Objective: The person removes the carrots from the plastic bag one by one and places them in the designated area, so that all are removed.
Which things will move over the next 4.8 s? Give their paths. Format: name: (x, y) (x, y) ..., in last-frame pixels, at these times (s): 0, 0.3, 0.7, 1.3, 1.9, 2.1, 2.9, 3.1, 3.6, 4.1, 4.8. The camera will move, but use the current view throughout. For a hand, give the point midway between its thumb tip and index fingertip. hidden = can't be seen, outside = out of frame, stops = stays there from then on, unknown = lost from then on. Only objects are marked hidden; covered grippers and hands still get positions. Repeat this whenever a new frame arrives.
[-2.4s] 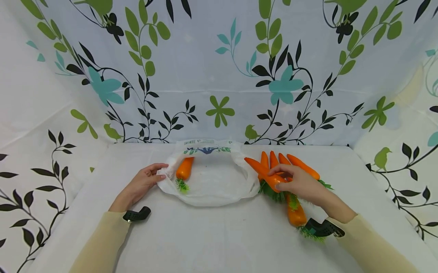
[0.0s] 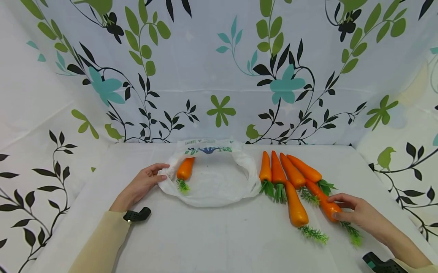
right hand: (324, 206) (326, 202) (323, 190) (285, 176) (244, 174) (232, 174) (193, 172) (186, 170) (181, 173) (187, 175) (190, 171)

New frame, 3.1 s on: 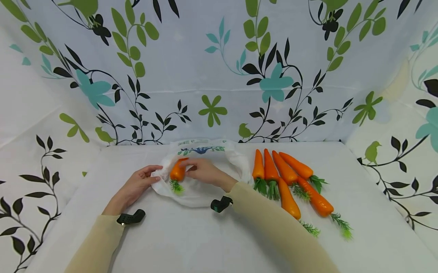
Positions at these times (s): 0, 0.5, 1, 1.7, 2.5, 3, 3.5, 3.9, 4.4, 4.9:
orange carrot with feathery green top: (179, 168) (182, 168) (186, 167) (187, 168) (187, 168) (190, 171) (201, 170) (217, 168) (253, 164) (301, 167)
right hand: (179, 171) (174, 174) (180, 176) (183, 172) (186, 172) (190, 171) (203, 171) (222, 170) (259, 168) (305, 171)

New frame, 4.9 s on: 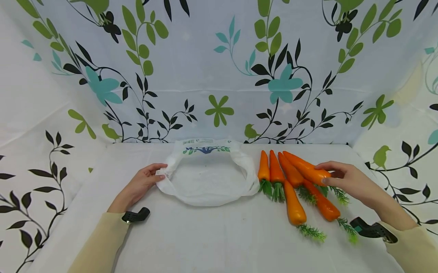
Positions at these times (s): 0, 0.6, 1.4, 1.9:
orange carrot with feathery green top: (308, 170) (344, 196) (336, 201) (336, 200)
right hand: (313, 174) (348, 199) (341, 205) (340, 203)

